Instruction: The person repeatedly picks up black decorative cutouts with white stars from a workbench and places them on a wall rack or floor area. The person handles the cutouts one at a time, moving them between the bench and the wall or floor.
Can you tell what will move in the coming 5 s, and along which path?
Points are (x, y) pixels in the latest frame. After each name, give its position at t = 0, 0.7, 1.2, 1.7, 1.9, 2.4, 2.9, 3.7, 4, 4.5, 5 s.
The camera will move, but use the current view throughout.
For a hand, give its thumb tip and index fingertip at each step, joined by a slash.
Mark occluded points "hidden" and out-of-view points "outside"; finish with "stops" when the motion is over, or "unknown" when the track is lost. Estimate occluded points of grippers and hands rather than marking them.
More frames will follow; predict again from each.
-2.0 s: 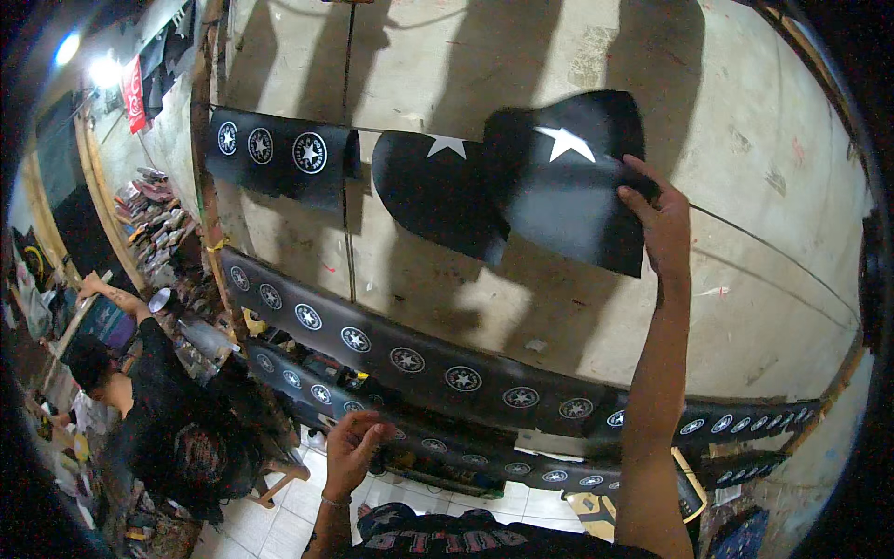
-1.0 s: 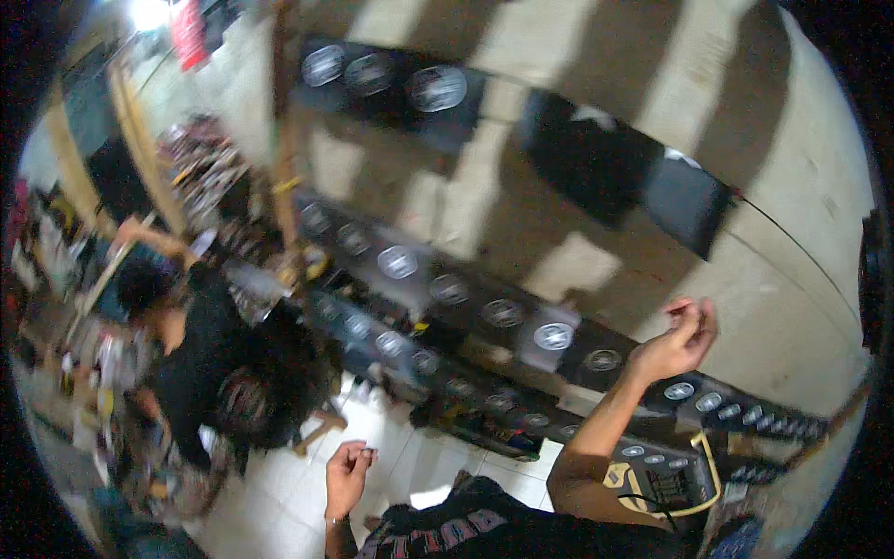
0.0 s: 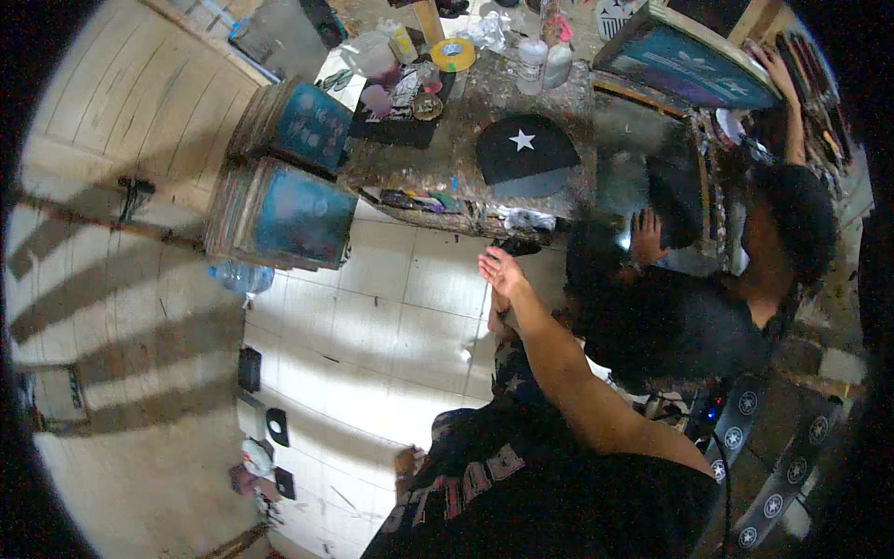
black cutout with white star: (524, 147) (486, 146) (386, 129) (380, 147) (376, 150) (335, 146) (345, 132) (339, 136) (337, 134) (349, 137) (367, 130)
black cutout with white star: hidden hidden hidden hidden hidden hidden hidden (597, 109) (597, 109) (597, 109) (518, 133)
left hand: (423, 451)/(418, 445) (392, 298)/(397, 296) (346, 135)/(371, 134) (347, 133)/(358, 132) (350, 129)/(357, 121) (322, 121)/(324, 103) (329, 134)/(334, 117) (314, 149)/(316, 136) (302, 155)/(303, 144) (306, 156)/(306, 145) (329, 133)/(333, 120)
right hand: (491, 248)/(484, 250) (454, 164)/(448, 166) (398, 189)/(403, 196) (417, 159)/(424, 172) (448, 190)/(448, 198) (475, 322)/(476, 333) (462, 264)/(463, 273) (509, 220)/(503, 213) (539, 223)/(539, 210) (546, 207)/(544, 190) (524, 176)/(529, 175)

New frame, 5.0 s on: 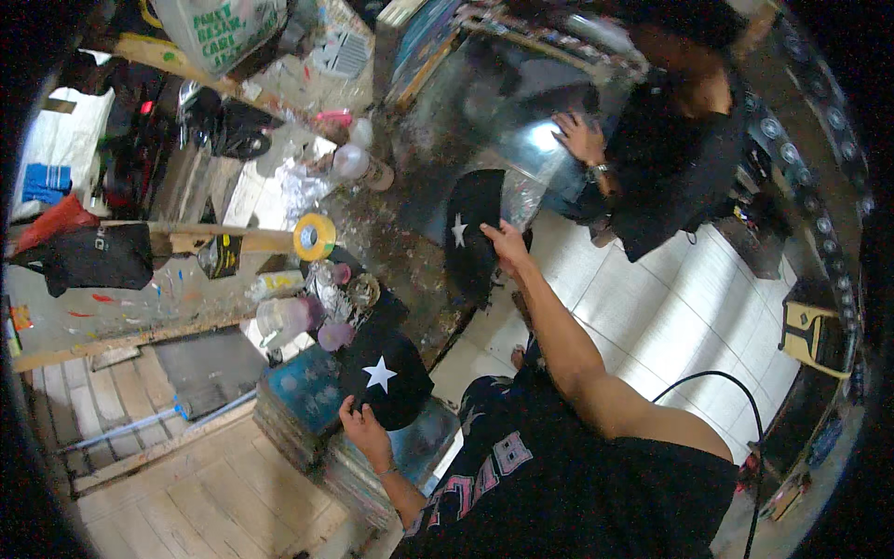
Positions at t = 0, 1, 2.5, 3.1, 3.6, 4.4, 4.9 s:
black cutout with white star: (386, 376) (682, 302) (846, 209) (856, 239) hidden hidden hidden
black cutout with white star: (472, 235) (802, 426) hidden hidden hidden hidden hidden
left hand: (365, 407)/(351, 397) (681, 312)/(688, 297) unknown
right hand: (482, 229)/(481, 221) (771, 392)/(783, 373) unknown

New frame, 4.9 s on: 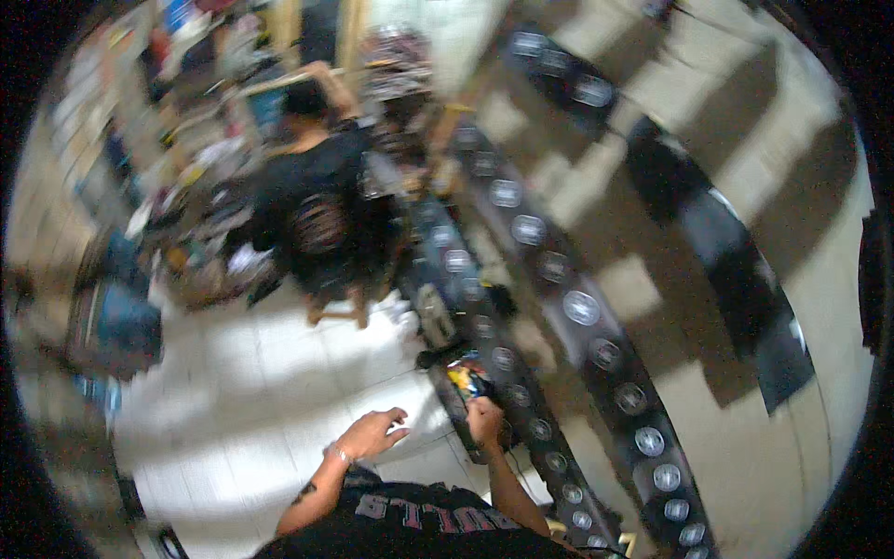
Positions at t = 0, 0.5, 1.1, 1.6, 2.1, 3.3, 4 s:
gray cutout with white star: hidden (212, 203) (212, 203) (187, 203) (132, 228) (133, 202) (121, 214)
left hand: (408, 432)/(404, 418) (197, 407)/(195, 407) (209, 450)/(211, 456) (147, 335)/(152, 341) (133, 239)/(140, 234) (118, 220)/(117, 215) (106, 232)/(106, 227)
right hand: (471, 402)/(470, 405) (315, 401)/(319, 398) (213, 251)/(214, 257) (183, 214)/(184, 218) (143, 231)/(144, 235) (216, 226)/(215, 235) (225, 223)/(234, 220)

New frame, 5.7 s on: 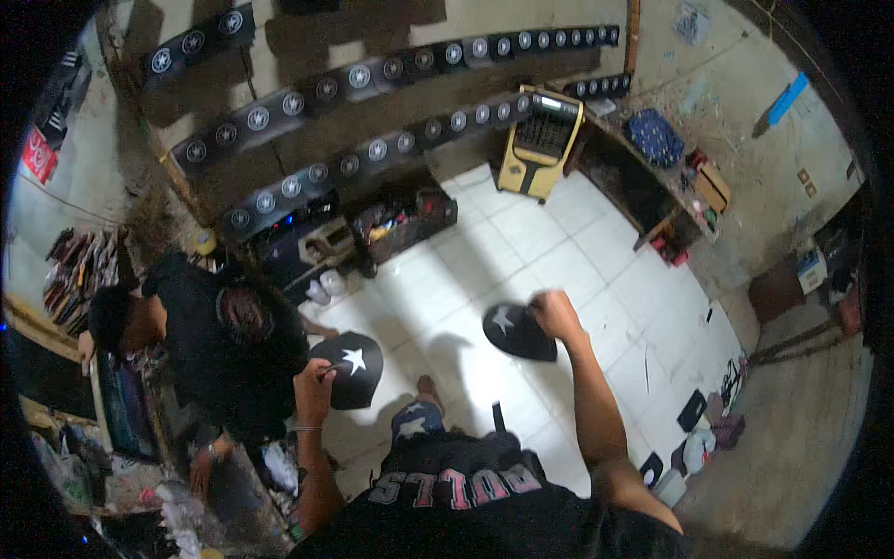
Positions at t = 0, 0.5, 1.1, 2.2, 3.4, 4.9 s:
gray cutout with white star: (348, 369) (386, 221) (415, 121) (458, 106) (526, 47) outside
gray cutout with white star: (518, 331) (526, 190) outside outside stops
left hand: (330, 375)/(322, 369) (370, 199)/(362, 200) (406, 106)/(405, 106) (452, 96)/(448, 97) outside (500, 210)/(505, 212)
right hand: (529, 313)/(528, 309) (552, 170)/(555, 173) outside (480, 79)/(463, 75) (542, 33)/(541, 33) outside

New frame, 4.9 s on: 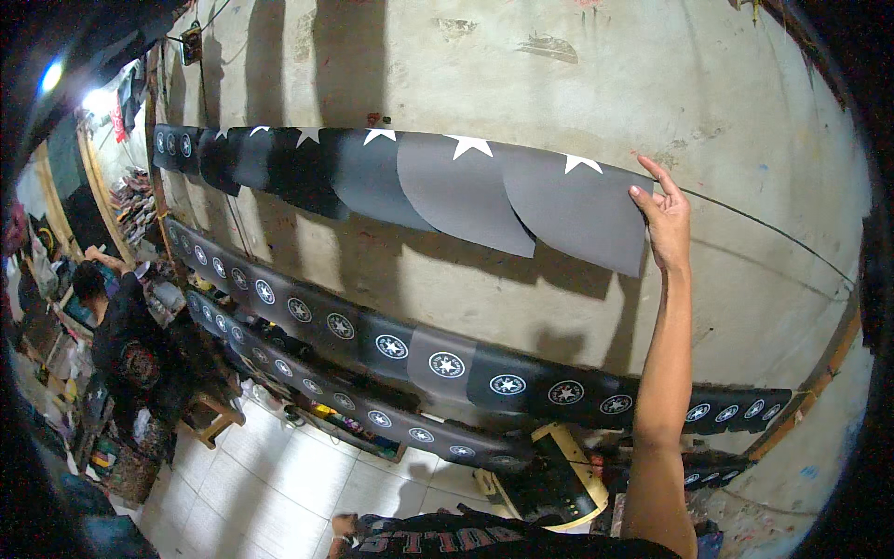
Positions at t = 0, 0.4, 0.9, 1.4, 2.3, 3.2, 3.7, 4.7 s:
blue cutout with white star: hidden hidden (96, 399) (96, 399) (96, 399) (97, 422) (100, 442) outside
dark gray cutout with white star: hidden hidden (86, 399) (86, 399) (86, 399) (86, 399) (81, 408) (166, 486)
left hand: (356, 514)/(359, 520) (339, 545)/(338, 553) (256, 511)/(261, 515) outside (119, 542)/(121, 541) (93, 405)/(93, 404) (74, 405)/(74, 405) (160, 476)/(161, 463)
right hand: (632, 191)/(639, 162) (582, 335)/(576, 332) (326, 492)/(326, 488) (217, 453)/(221, 456) (119, 416)/(121, 422) (117, 441)/(120, 444) (123, 456)/(126, 458) outside

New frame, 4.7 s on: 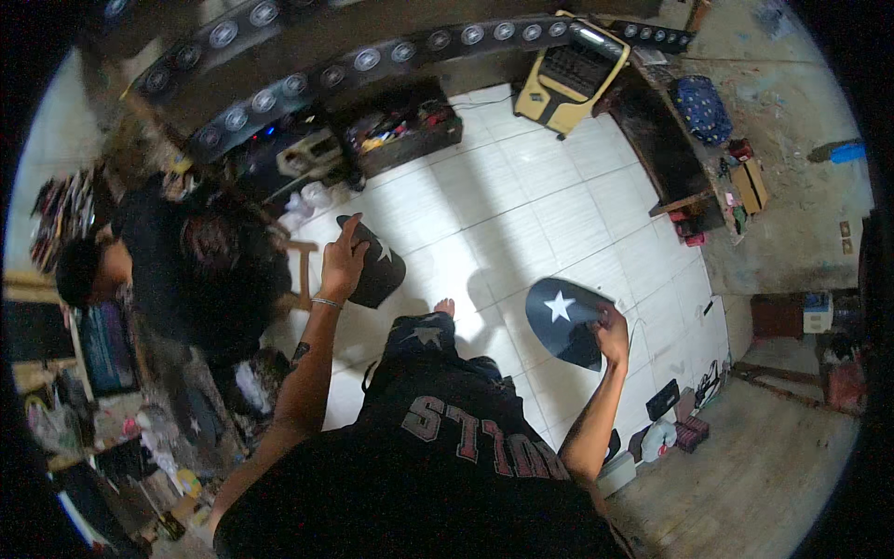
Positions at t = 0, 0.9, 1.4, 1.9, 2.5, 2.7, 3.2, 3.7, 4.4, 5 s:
blue cutout with white star: (568, 320) (652, 72) hidden outside outside outside outside outside outside hidden
dark gray cutout with white star: (374, 263) (540, 54) (533, 3) (565, 22) (584, 23) (589, 37) outside outside outside hidden
left hand: (364, 248)/(357, 214) (529, 29)/(521, 32) outside (577, 14)/(579, 17) (598, 21)/(597, 24) (600, 36)/(596, 39) (595, 37)/(595, 41) (606, 26)/(607, 29) (611, 112)/(600, 124) (602, 243)/(591, 260)
right hand: (593, 325)/(597, 305) (671, 81)/(685, 91) unknown

